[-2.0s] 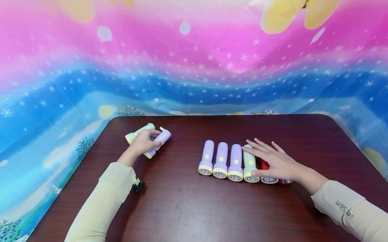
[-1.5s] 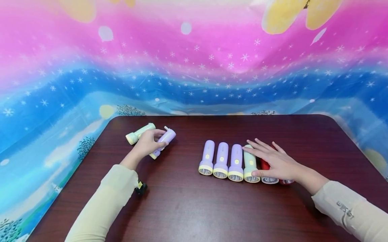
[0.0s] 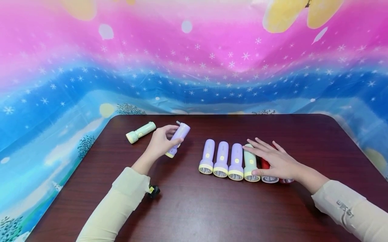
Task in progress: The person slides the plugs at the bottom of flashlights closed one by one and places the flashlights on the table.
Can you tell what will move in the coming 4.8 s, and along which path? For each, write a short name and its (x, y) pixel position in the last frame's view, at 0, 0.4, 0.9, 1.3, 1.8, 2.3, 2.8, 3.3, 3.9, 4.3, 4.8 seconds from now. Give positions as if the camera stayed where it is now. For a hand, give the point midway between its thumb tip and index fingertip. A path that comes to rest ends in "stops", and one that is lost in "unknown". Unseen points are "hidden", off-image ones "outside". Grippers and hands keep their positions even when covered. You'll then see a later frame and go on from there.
purple flashlight with yellow rim: (178, 140) (182, 140) (186, 140) (190, 139) (194, 136) (198, 135) (202, 135) (206, 137) (213, 140) (215, 141) (217, 142)
left hand: (182, 133) (186, 132) (190, 132) (194, 131) (198, 128) (201, 127) (205, 127) (209, 130) (216, 132) (218, 134) (220, 134)

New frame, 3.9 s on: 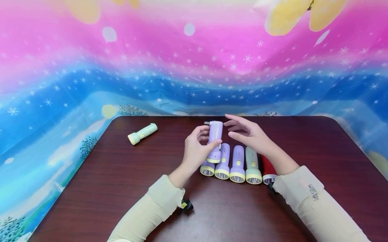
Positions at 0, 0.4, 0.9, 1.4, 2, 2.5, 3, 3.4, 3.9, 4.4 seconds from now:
right hand: (230, 125) (223, 126) (220, 130) (221, 130) (221, 131) (222, 132) (224, 131) (224, 131) (226, 131) (227, 128)

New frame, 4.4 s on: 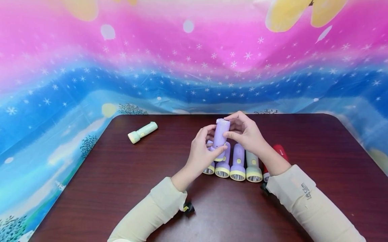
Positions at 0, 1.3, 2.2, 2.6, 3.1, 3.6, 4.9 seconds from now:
purple flashlight with yellow rim: (221, 140) (206, 137) (188, 138) (189, 142) (190, 148) (193, 151) (195, 156)
left hand: (224, 137) (209, 134) (190, 134) (190, 139) (191, 144) (195, 147) (197, 151)
right hand: (227, 127) (242, 122) (258, 145) (257, 154) (255, 160) (254, 163) (253, 163)

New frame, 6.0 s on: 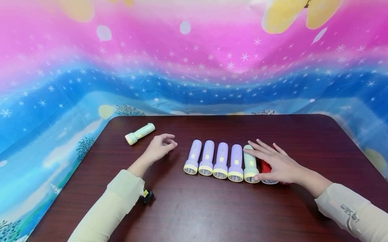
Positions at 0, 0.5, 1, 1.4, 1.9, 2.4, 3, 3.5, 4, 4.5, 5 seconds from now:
pale green flashlight with yellow rim: (140, 134) (140, 134) (140, 134) (140, 134) (143, 135) (144, 135) (145, 136) (146, 137) (146, 135) (145, 133) (150, 132)
left hand: (177, 141) (158, 128) (143, 121) (139, 125) (140, 129) (143, 131) (146, 135) (147, 136) (147, 133) (146, 130) (151, 129)

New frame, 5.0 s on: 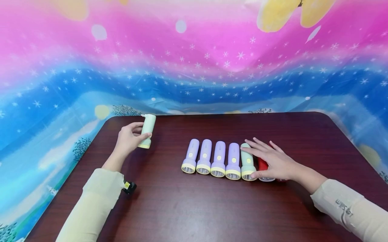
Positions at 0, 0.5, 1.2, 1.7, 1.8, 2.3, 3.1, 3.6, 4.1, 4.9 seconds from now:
pale green flashlight with yellow rim: (147, 131) (153, 131) (161, 132) (171, 133) (172, 133) (179, 133) (190, 135) (196, 135) (200, 137) (204, 139)
left hand: (148, 128) (154, 128) (163, 129) (173, 130) (174, 131) (181, 131) (193, 133) (198, 133) (203, 134) (207, 137)

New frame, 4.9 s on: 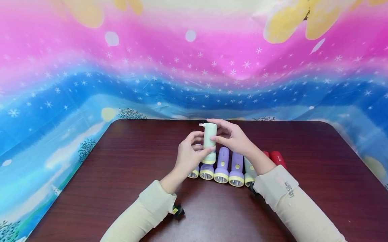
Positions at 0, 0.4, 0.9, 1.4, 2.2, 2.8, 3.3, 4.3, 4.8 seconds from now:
pale green flashlight with yellow rim: (209, 143) (212, 144) (212, 144) (212, 144) (211, 144) (210, 146) (206, 140) (186, 144) (182, 150)
left hand: (212, 141) (215, 143) (215, 143) (215, 143) (214, 142) (213, 145) (207, 150) (187, 152) (183, 158)
right hand: (211, 129) (213, 131) (213, 131) (213, 131) (214, 131) (214, 134) (211, 128) (192, 133) (190, 140)

